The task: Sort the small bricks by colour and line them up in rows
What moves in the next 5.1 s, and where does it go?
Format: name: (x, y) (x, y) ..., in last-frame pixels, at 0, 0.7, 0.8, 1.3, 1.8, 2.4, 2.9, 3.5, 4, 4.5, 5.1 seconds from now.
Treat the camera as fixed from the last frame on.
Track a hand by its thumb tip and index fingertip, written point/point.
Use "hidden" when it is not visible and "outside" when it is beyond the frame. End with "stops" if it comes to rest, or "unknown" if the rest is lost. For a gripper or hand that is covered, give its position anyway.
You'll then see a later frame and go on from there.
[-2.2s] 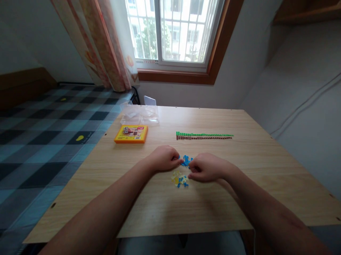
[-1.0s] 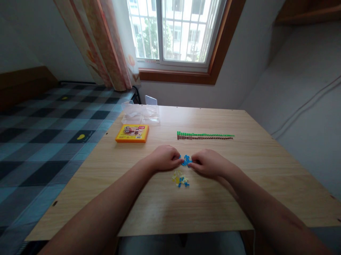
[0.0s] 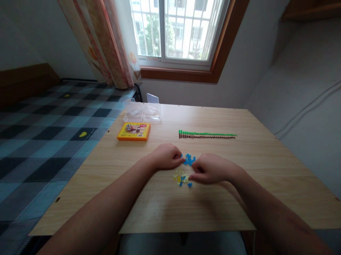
left hand: (183, 160)/(174, 164) (183, 160)/(174, 164) (183, 160)/(174, 164) (182, 160)/(174, 164) (182, 160)/(173, 164) (182, 160)/(174, 164) (182, 160)/(174, 164) (182, 161)/(173, 164) (182, 162)/(174, 164) (188, 169)/(180, 168) (181, 153)/(172, 157)
right hand: (191, 179)/(203, 178) (191, 181)/(202, 179) (191, 184)/(201, 181) (193, 169)/(205, 172) (194, 169)/(203, 171) (191, 184)/(200, 180) (192, 179)/(201, 177) (192, 178)/(201, 176) (192, 176)/(202, 175) (201, 175)/(207, 172) (194, 166)/(202, 168)

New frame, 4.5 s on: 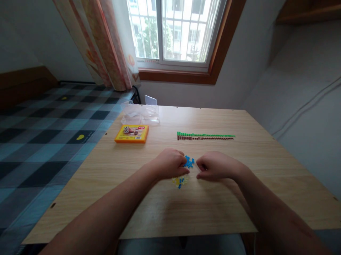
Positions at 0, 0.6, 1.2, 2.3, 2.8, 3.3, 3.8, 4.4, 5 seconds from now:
left hand: (187, 172)/(179, 170) (179, 154)/(171, 160) stops
right hand: (200, 177)/(206, 174) (193, 168)/(201, 170) (190, 184)/(186, 188) (194, 192)/(191, 198) (195, 168)/(191, 172) (186, 180)/(183, 184) (191, 169)/(188, 172) (184, 184)/(183, 187) (183, 189)/(185, 188)

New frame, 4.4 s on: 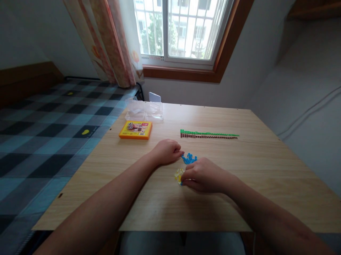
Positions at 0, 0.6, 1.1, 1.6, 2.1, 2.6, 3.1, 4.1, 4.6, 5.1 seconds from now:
small blue brick: (182, 183) (182, 184) (183, 184) (183, 184) (184, 184) (183, 186) (182, 185) (189, 168) stops
right hand: (186, 181)/(185, 184) (185, 186)/(187, 185) (185, 186)/(187, 186) (185, 186)/(189, 188) (188, 184)/(191, 185) (188, 185)/(189, 187) (188, 186)/(189, 188) (199, 162)/(197, 163) (201, 158)/(197, 159) (196, 157)/(190, 157)

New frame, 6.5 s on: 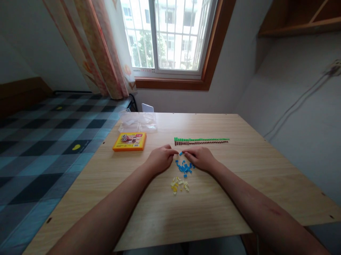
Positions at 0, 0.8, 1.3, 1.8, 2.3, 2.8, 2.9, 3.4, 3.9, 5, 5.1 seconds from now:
small blue brick: (181, 154) (174, 153) stops
small blue brick: hidden hidden (181, 168) (181, 160) (178, 154) stops
small blue brick: hidden hidden hidden hidden hidden hidden (181, 164) (183, 157) (184, 157) stops
left hand: (173, 155)/(179, 155) (172, 153)/(172, 154) (171, 153)/(173, 153) (172, 153)/(174, 153) (172, 154)/(177, 154) (171, 152)/(176, 148) stops
right hand: (185, 154)/(182, 154) (189, 160)/(186, 164) (186, 167)/(180, 168) (184, 160)/(179, 160) (187, 162)/(183, 168) (184, 165)/(180, 167) (185, 162)/(179, 164) (186, 156)/(182, 156) (186, 158)/(184, 157) (186, 155)/(184, 156) (186, 154)/(185, 154)

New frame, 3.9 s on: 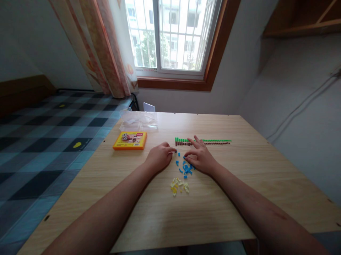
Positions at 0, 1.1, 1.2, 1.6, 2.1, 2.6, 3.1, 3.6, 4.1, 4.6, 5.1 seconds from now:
small blue brick: (184, 157) (186, 156) (186, 155) (187, 155) (186, 154) (187, 154) (187, 155) (186, 154) (186, 154) (184, 150) (180, 148)
left hand: (172, 153)/(177, 151) (171, 152)/(177, 149) (171, 152)/(177, 149) (171, 152)/(176, 150) (172, 152)/(177, 149) (172, 153)/(177, 149) (172, 153)/(177, 148) (171, 151)/(177, 148) (165, 148)/(172, 149) stops
right hand: (186, 158)/(185, 157) (186, 155)/(185, 156) (187, 154)/(186, 155) (188, 156)/(186, 155) (187, 154)/(186, 156) (187, 153)/(186, 154) (187, 154)/(186, 154) (186, 153)/(185, 155) (187, 155)/(187, 155) (185, 151)/(183, 151) (183, 147)/(181, 148)

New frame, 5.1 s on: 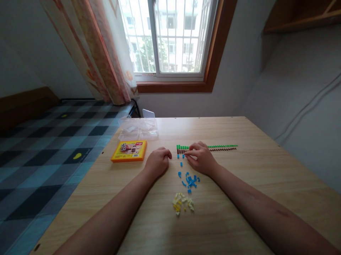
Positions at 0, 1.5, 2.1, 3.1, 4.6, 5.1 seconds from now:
small blue brick: (181, 164) (181, 164) (181, 164) (181, 164) (182, 165) (183, 156)
left hand: (166, 156)/(172, 159) (171, 156)/(179, 156) (172, 156)/(179, 157) (170, 156)/(177, 158) stops
right hand: (186, 155)/(184, 156) (184, 157)/(181, 158) (184, 157)/(181, 158) (184, 157)/(181, 158) (185, 163)/(183, 167) (187, 156)/(184, 158)

